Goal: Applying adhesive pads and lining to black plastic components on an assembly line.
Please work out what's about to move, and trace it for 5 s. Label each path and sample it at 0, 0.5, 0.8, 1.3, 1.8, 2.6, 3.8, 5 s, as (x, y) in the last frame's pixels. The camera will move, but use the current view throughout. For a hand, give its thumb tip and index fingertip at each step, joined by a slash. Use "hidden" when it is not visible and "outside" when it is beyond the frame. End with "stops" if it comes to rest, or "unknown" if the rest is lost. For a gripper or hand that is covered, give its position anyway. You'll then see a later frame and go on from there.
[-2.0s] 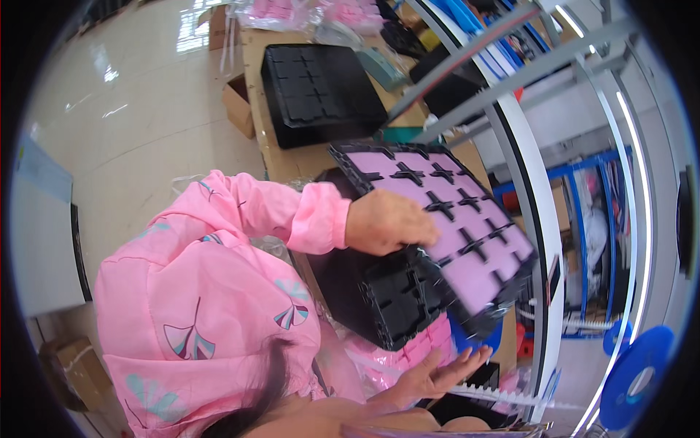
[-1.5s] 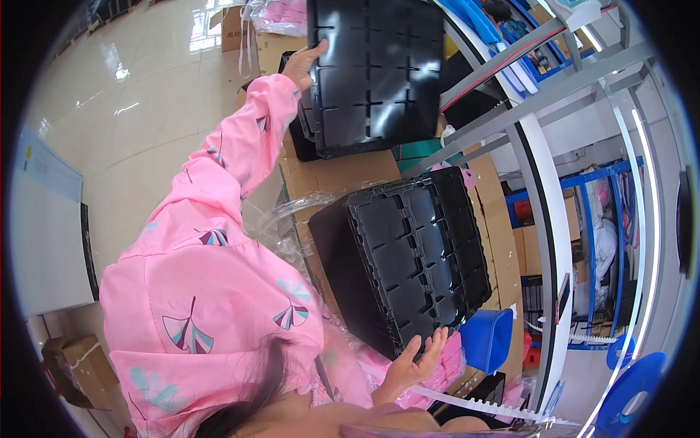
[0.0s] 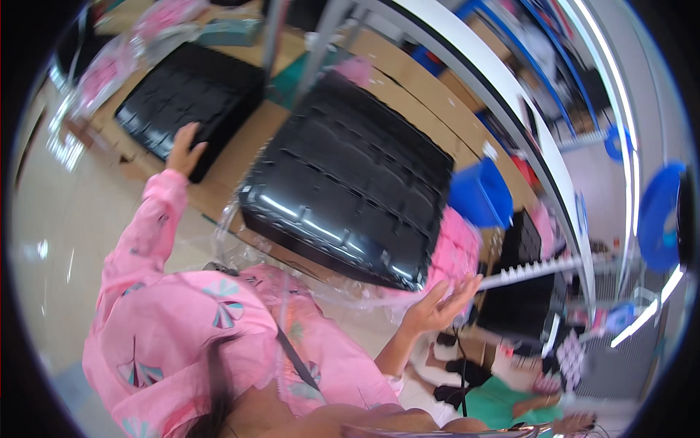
white strip of adhesive pads: (525, 272) (525, 267) (519, 270) (514, 274) (520, 251) (455, 256) (459, 271) (439, 233)
left hand: (201, 144)/(196, 124) (233, 145)/(238, 123) (295, 186)/(311, 165) (454, 285)/(466, 266) (506, 261)/(504, 249) (441, 259)/(438, 257) (449, 270)/(444, 270) (434, 244)/(433, 238)
right hand: (447, 283)/(473, 277) (491, 270)/(500, 270) (454, 283)/(454, 275) (407, 282)/(402, 266) (380, 259)/(374, 255) (351, 294)/(356, 282) (435, 282)/(442, 286) (419, 250)/(420, 250)

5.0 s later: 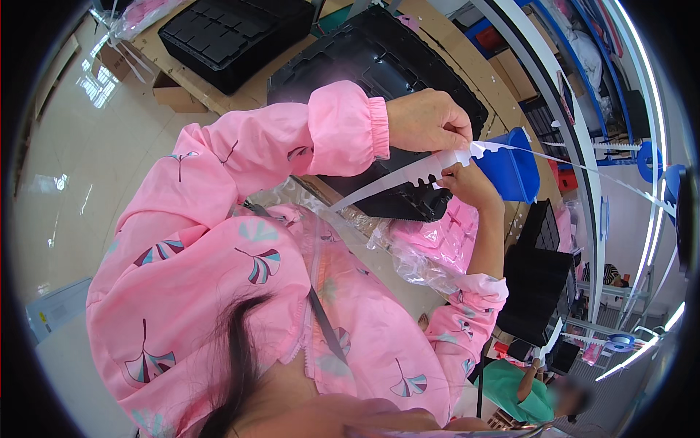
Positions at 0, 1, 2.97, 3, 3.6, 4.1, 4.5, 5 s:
white strip of adhesive pads: (465, 154) (465, 160) (473, 136) (475, 136) (473, 188) (473, 186) (479, 182) (486, 158)
small white adhesive pad: hidden hidden (501, 158) (501, 158) (471, 116) (468, 113) (472, 113) (472, 109)
left hand: (461, 149)/(460, 148) (460, 153)/(458, 150) (464, 136)/(461, 137) (464, 134)/(461, 135) (463, 184)/(459, 184) (460, 184)/(459, 183) (466, 179)/(465, 178) (478, 155)/(473, 155)
right hand: (442, 181)/(443, 182) (425, 174)/(425, 164) (488, 164)/(491, 164) (502, 162)/(504, 162) (475, 114)/(474, 115) (469, 112)/(469, 112) (479, 109)/(486, 100) (462, 176)/(478, 171)

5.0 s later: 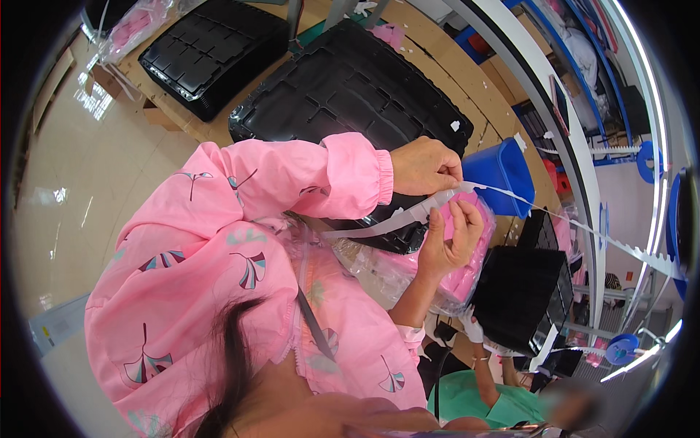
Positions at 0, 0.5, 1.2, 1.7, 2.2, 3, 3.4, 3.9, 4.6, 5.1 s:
white strip of adhesive pads: (464, 187) (452, 179) (414, 219) (415, 180) (417, 185) (449, 193) (433, 184) (428, 170) (480, 241) (480, 241)
small white adhesive pad: hidden (427, 193) (368, 52) (352, 40) stops
small white adhesive pad: hidden hidden hidden hidden hidden hidden (407, 204) (391, 201) (284, 129) (282, 129)
left hand: (453, 184)/(450, 184) (448, 180)/(445, 179) (414, 215)/(422, 215) (409, 192)/(414, 194) (411, 196)/(415, 198) (447, 193)/(446, 192) (438, 185)/(438, 184) (437, 174)/(436, 174) (246, 156)/(247, 149) (246, 154)/(246, 148)
right hand: (437, 208)/(454, 202) (422, 201)/(432, 201) (385, 50)/(384, 51) (359, 40)/(361, 42) (364, 37)/(369, 26) (406, 215)/(426, 209) (401, 206)/(410, 207) (385, 203)/(393, 206) (284, 123)/(287, 123) (279, 123)/(284, 124)

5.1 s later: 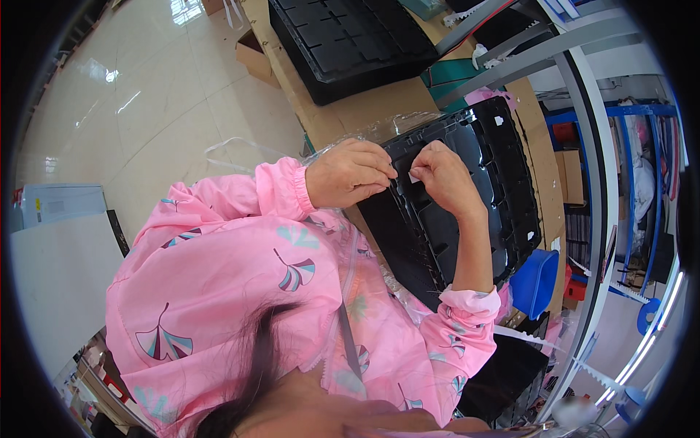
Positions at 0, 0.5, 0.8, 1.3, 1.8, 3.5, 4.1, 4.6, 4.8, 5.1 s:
small white adhesive pad: (415, 176) (424, 159) (421, 180) (416, 177) (416, 173) (411, 178) (449, 240) (458, 244) (458, 241) (463, 245)
left hand: (379, 187)/(384, 183) (384, 188)/(389, 184) (384, 187)/(389, 183) (385, 187)/(390, 184) (387, 184)/(393, 180) (407, 177)/(403, 169) (453, 237)/(452, 233) (461, 243)/(461, 238) (461, 240)/(462, 236) unknown
right hand: (416, 170)/(417, 172) (425, 172)/(427, 158) (426, 178)/(424, 174) (418, 173)/(417, 171) (424, 161)/(427, 150) (478, 273)/(479, 267) (467, 291)/(469, 288) (465, 291)/(466, 291) stops

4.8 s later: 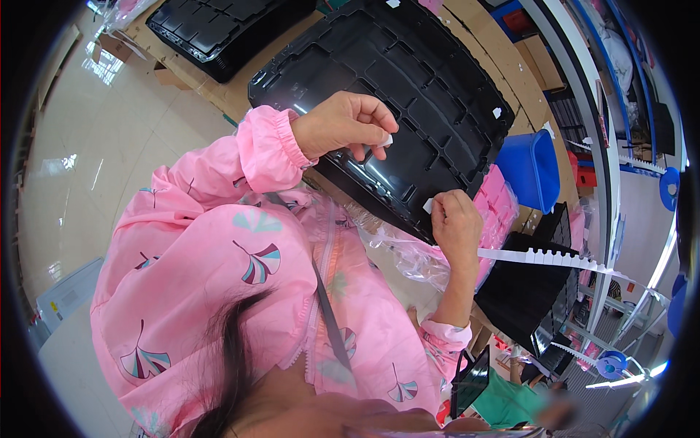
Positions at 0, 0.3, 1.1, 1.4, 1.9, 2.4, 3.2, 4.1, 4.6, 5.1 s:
small white adhesive pad: (429, 206) (429, 206) (422, 149) hidden hidden hidden hidden hidden hidden hidden
small white adhesive pad: (497, 112) (497, 112) (497, 112) (495, 110) (496, 115) (495, 116) (496, 116) (481, 123) hidden hidden
small white adhesive pad: (386, 140) (396, 143) (419, 150) (421, 126) hidden hidden hidden hidden hidden hidden
right hand: (437, 202)/(440, 201) (437, 205)/(439, 205) (434, 158)/(436, 154) (495, 116)/(494, 112) (501, 111)/(502, 110) (502, 112)/(501, 112) (501, 113)/(502, 116) (485, 127)/(485, 128) (419, 28)/(418, 24) (406, 7)/(409, 8)

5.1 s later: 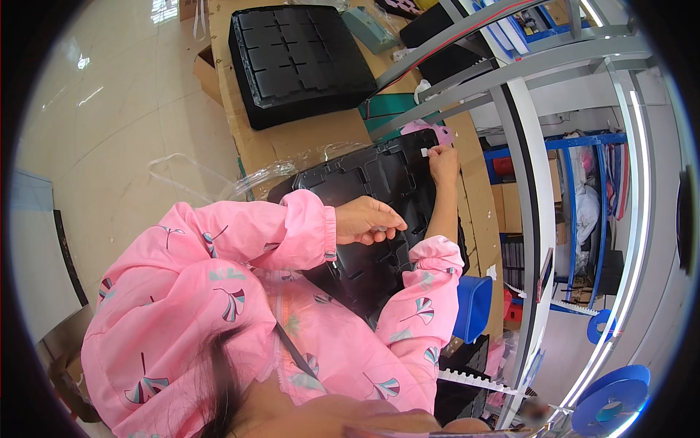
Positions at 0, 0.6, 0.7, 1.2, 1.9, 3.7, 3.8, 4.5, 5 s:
right hand: (430, 149)/(431, 150) (432, 153)/(433, 154) (434, 152)/(435, 153) (431, 153)/(431, 154) (426, 152)/(427, 153) (409, 349)/(412, 348) (409, 349)/(412, 347) (395, 307)/(396, 311) (394, 307)/(397, 309)

